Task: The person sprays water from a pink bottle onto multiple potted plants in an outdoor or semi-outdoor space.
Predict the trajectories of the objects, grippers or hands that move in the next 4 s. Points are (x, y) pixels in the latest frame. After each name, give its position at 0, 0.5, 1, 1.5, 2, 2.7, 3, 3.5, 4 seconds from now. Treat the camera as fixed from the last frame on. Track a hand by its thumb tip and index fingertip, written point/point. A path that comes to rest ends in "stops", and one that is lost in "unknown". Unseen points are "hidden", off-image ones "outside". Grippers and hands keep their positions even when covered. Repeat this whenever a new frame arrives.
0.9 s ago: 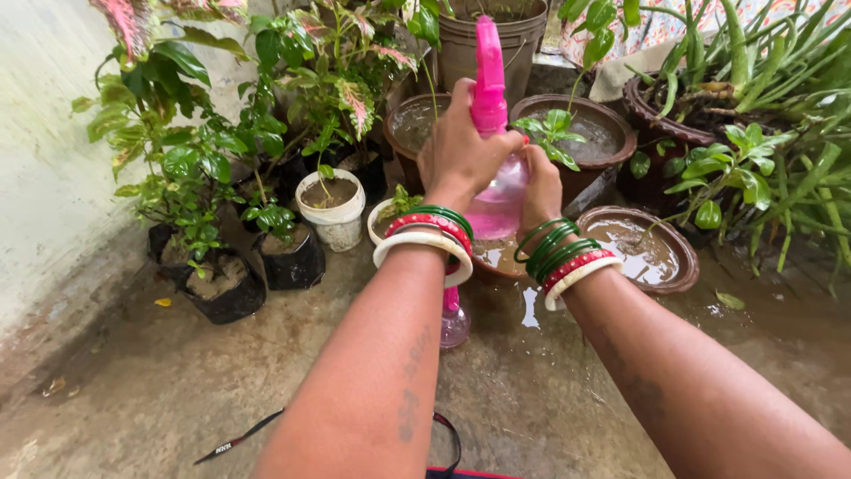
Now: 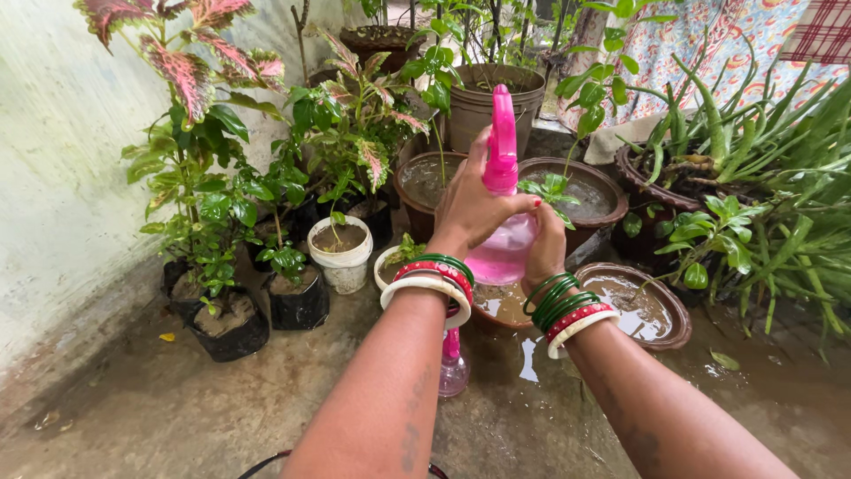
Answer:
large pink spray bottle: (501, 208) (499, 213) (501, 218) (504, 213) (482, 213) (419, 211) (384, 218) (338, 236) (340, 252)
left hand: (534, 203)/(492, 125) (530, 203)/(491, 142) (532, 207)/(494, 151) (531, 201)/(497, 165) (509, 203)/(470, 168) (439, 204)/(408, 177) (406, 206)/(366, 166) (352, 205)/(319, 215) (349, 226)/(311, 233)
right hand: (544, 201)/(517, 202) (537, 209)/(516, 210) (539, 208)/(519, 211) (540, 206)/(523, 207) (521, 208)/(499, 206) (457, 198)/(440, 207) (421, 199)/(403, 208) (374, 213)/(363, 229) (371, 231)/(363, 248)

